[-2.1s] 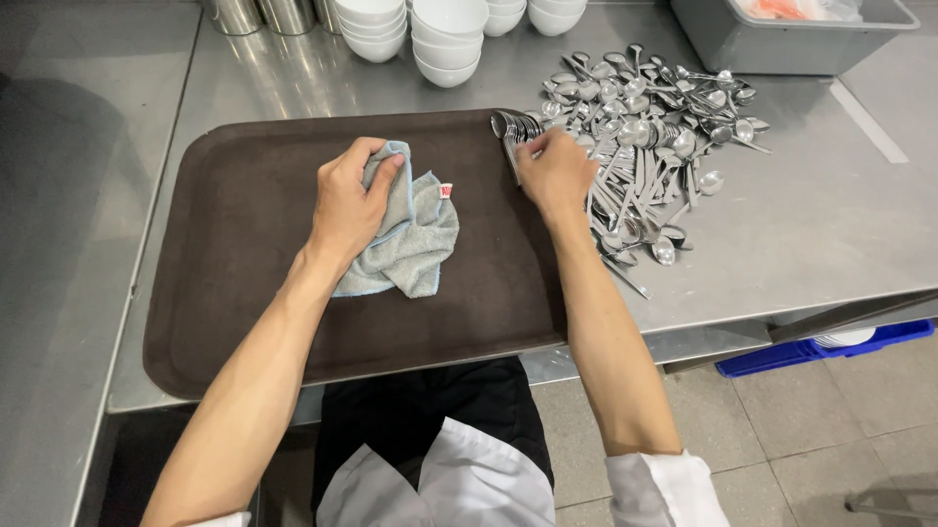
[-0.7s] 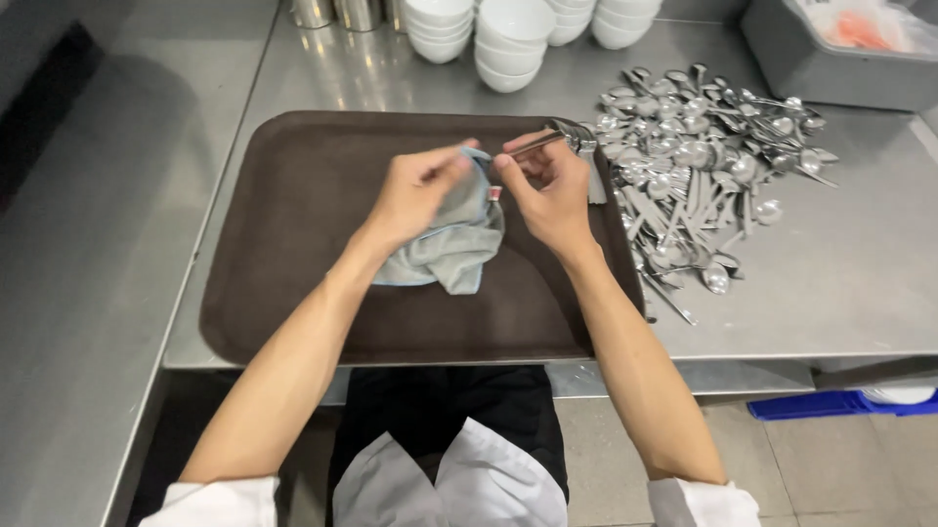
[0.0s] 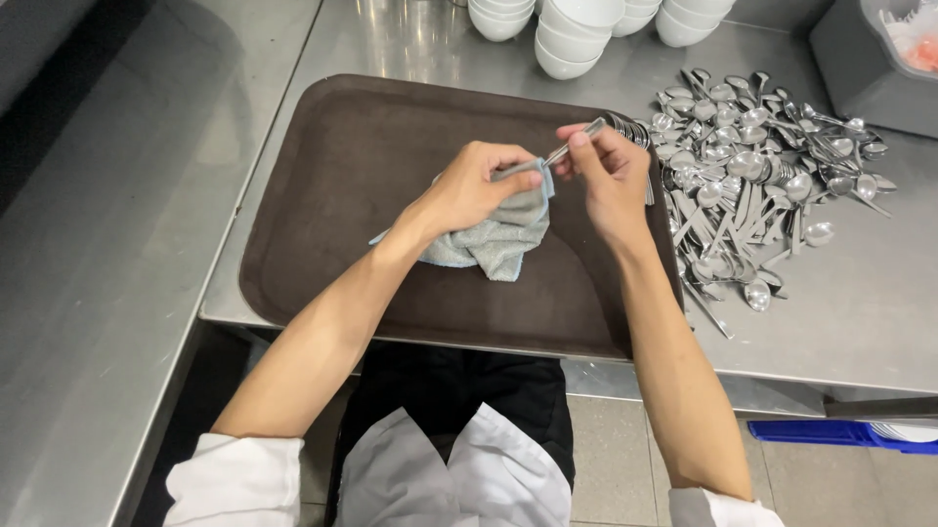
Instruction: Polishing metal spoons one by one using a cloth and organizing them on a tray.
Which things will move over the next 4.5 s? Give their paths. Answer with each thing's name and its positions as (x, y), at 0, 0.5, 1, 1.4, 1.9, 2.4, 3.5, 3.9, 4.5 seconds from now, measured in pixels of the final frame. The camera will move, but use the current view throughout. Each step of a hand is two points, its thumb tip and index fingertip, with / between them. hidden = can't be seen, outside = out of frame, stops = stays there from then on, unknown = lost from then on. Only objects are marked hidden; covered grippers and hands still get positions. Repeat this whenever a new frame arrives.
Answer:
grey cloth with blue trim: (495, 228) (484, 202) (494, 223) (497, 224) (485, 214) (496, 225) (482, 210) (489, 222) (490, 229)
metal spoon: (558, 152) (506, 141) (504, 103) (525, 95) (498, 117) (521, 103) (525, 130) (551, 146) (547, 157)
left hand: (537, 179)/(544, 175) (462, 88)/(483, 103) (521, 140)/(524, 138) (547, 169)/(540, 160) (502, 114)/(497, 134) (520, 153)/(526, 151) (488, 123)/(494, 104) (519, 177)/(523, 162) (526, 191)/(528, 176)
right hand: (575, 133)/(562, 132) (526, 170)/(520, 163) (521, 167)/(530, 145) (537, 157)/(548, 134) (512, 175)/(529, 146) (524, 171)/(544, 162) (576, 150)/(551, 143) (608, 126)/(591, 118) (587, 135)/(590, 118)

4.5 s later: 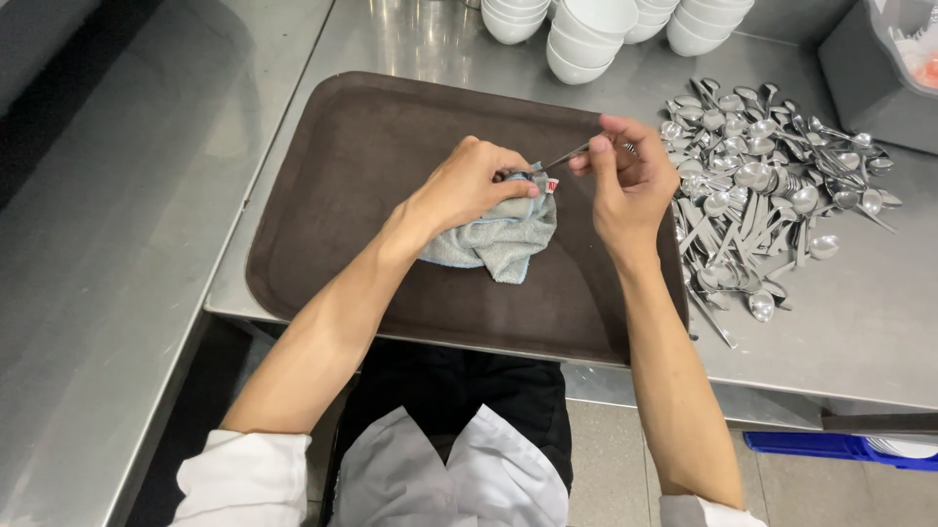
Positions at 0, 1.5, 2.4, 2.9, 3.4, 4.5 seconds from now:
grey cloth with blue trim: (498, 230) (500, 217) (495, 209) (504, 212) stops
metal spoon: (558, 160) (549, 145) (617, 150) stops
left hand: (535, 193)/(538, 178) (525, 147)/(521, 126) (501, 108)/(505, 105) (513, 121)/(519, 114) (515, 128)/(519, 123) (523, 148)/(522, 131)
right hand: (599, 138)/(603, 122) (609, 133)/(607, 117) (625, 185)/(616, 177) (616, 188)/(618, 182) (611, 175)/(619, 177) (622, 155)/(638, 168)

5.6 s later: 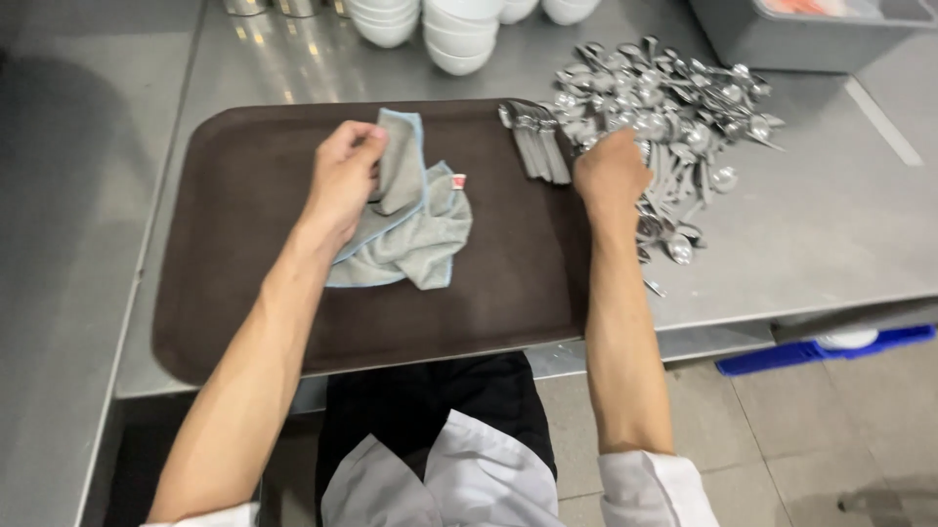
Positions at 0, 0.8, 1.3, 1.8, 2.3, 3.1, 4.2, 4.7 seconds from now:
grey cloth with blue trim: (409, 214) (411, 216) (413, 223) (409, 232) (411, 234) (411, 237) (409, 226) (388, 231)
metal spoon: hidden (443, 150) (440, 157) (438, 163) (438, 160) (439, 167) (442, 132) (378, 167)
left hand: (378, 136)/(384, 133) (407, 141)/(404, 130) (422, 155)/(427, 148) (427, 166)/(416, 181) (427, 165)/(435, 156) (424, 174)/(419, 192) (415, 136)/(417, 122) (324, 108)/(350, 103)
right hand: (607, 156)/(615, 147) (452, 151)/(450, 152) (447, 157)/(449, 158) (444, 160)/(449, 164) (446, 160)/(447, 160) (440, 168)/(445, 167) (491, 120)/(498, 109) (409, 204)/(410, 203)

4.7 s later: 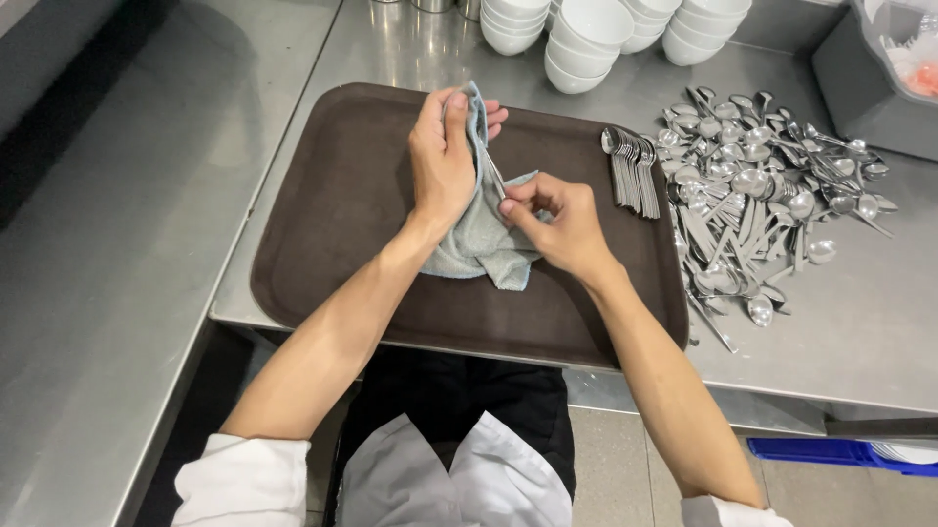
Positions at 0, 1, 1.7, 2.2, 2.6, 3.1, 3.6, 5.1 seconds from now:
metal spoon: (488, 161) (498, 133) (550, 159) (528, 148) (497, 173) (491, 146) (530, 150) (610, 160)
left hand: (458, 96)/(478, 97) (510, 115)/(512, 118) (509, 170)/(518, 161) (496, 111)/(496, 95) (465, 106)/(492, 110) (478, 110)/(499, 109) (496, 134)/(498, 118) (503, 147)/(490, 154)
right hand: (505, 202)/(506, 201) (504, 193)/(510, 183) (597, 148)/(594, 139) (559, 168)/(554, 160) (501, 204)/(502, 190) (507, 197)/(509, 179) (570, 171)/(563, 162) (617, 189)/(616, 188)

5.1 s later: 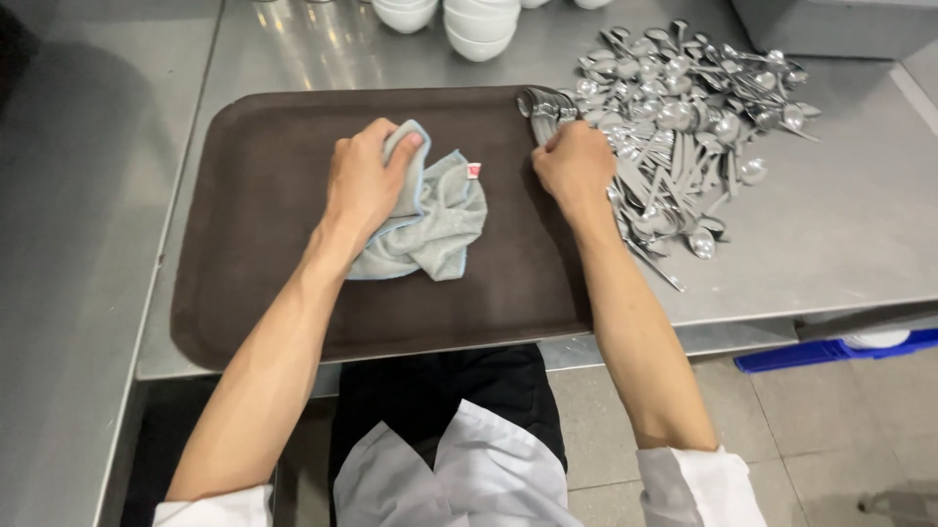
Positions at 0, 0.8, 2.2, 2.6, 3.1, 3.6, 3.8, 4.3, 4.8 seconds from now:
grey cloth with blue trim: (428, 214) (427, 219) (423, 214) (411, 223) (410, 215) (417, 218) (419, 220) stops
metal spoon: hidden hidden (549, 99) (438, 150) (445, 139) (455, 138) (450, 146) stops
left hand: (415, 136)/(405, 145) (413, 140)/(406, 151) (396, 119)/(407, 126) (386, 107)/(378, 150) (361, 95)/(394, 88) (402, 112)/(419, 119) (425, 127)/(432, 123) (434, 161)/(441, 145) (426, 162)/(447, 141)
right hand: (548, 153)/(547, 152) (557, 138)/(563, 143) (563, 95)/(553, 92) (446, 173)/(444, 170) (463, 149)/(455, 148) (475, 138)/(466, 141) stops

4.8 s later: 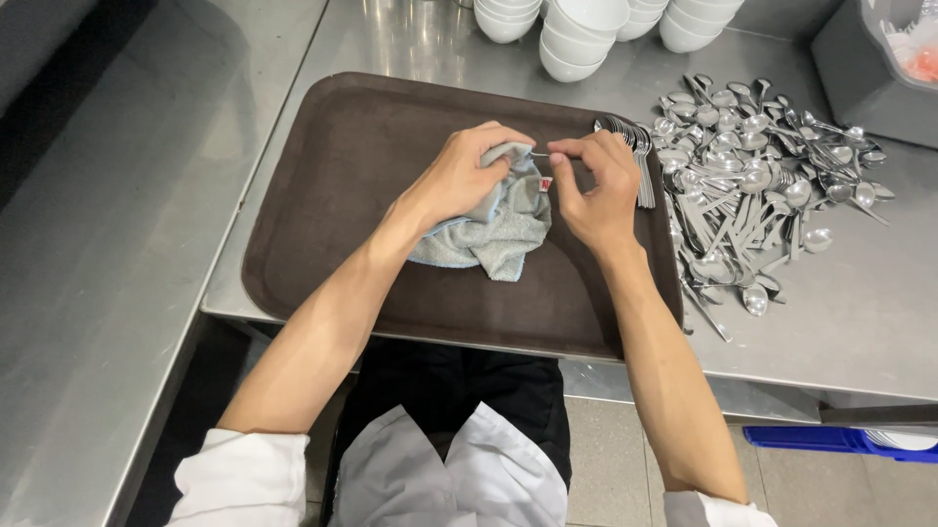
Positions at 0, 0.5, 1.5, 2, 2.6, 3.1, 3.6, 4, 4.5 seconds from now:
grey cloth with blue trim: (491, 220) (493, 220) (492, 217) (491, 223) (472, 205) (494, 224) (468, 206) (490, 218) (486, 210)
metal spoon: (539, 154) (542, 154) (549, 137) (559, 150) (486, 164) (522, 96) (478, 139) (544, 142) (522, 157)
left hand: (508, 161)/(533, 145) (514, 161)/(534, 148) (520, 145)/(524, 155) (538, 171)/(540, 169) (465, 87)/(482, 96) (534, 147)/(536, 151) (470, 89)/(471, 86) (511, 150)/(513, 135) (497, 107)/(469, 141)
right hand: (557, 151)/(550, 149) (556, 146)/(556, 146) (605, 128)/(611, 118) (604, 128)/(618, 112) (492, 205)/(493, 185) (533, 164)/(546, 155) (494, 203)/(489, 165) (600, 141)/(586, 117) (545, 177)/(542, 174)

